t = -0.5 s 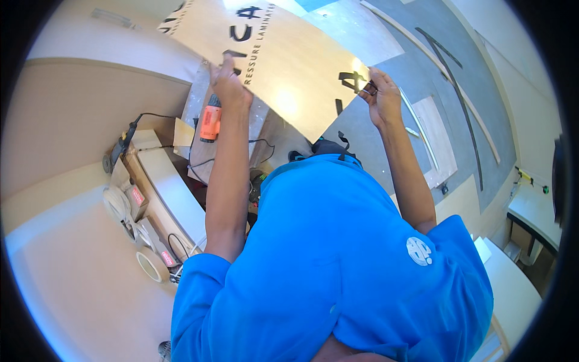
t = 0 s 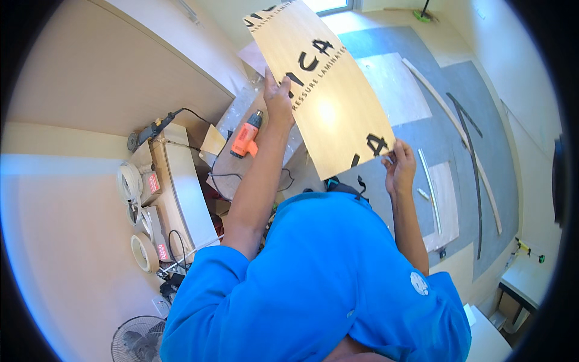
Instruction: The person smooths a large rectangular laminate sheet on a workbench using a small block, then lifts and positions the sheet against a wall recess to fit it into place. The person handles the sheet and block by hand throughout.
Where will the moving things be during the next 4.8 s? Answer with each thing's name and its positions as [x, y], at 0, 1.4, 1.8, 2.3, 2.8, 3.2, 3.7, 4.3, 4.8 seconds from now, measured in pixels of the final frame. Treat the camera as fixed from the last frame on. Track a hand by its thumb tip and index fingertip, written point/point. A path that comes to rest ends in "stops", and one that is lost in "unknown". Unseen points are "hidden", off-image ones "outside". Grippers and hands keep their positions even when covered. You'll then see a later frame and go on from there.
large rectangular laminate sheet: [324, 89] [321, 60] [330, 69] [340, 81] [331, 77] [322, 73] [342, 60] [327, 52] [276, 34]
left hand: [290, 78]/[274, 61] [291, 80]/[276, 60] [302, 82]/[290, 64] [312, 84]/[306, 68] [331, 79]/[332, 73] [321, 76]/[325, 72] [317, 60]/[313, 57] [306, 53]/[300, 49] [269, 54]/[265, 49]

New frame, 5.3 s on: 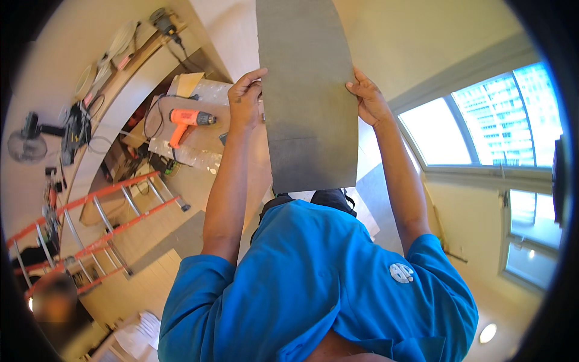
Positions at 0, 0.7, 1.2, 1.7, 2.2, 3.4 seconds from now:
large rectangular laminate sheet: [308, 91] [293, 96] [280, 107] [250, 53] [232, 123] [252, 139]
small block plane: hidden hidden hidden [265, 116] [275, 127] [308, 109]
left hand: [261, 83]/[265, 72] [265, 116]/[258, 111] [268, 140]/[253, 143] [274, 110]/[256, 123] [275, 115]/[262, 130] [309, 102]/[298, 116]
right hand: [349, 81]/[344, 63] [313, 72]/[299, 64] [294, 77]/[277, 68] [271, 25]/[255, 14] [230, 93]/[214, 95] [258, 111]/[241, 115]

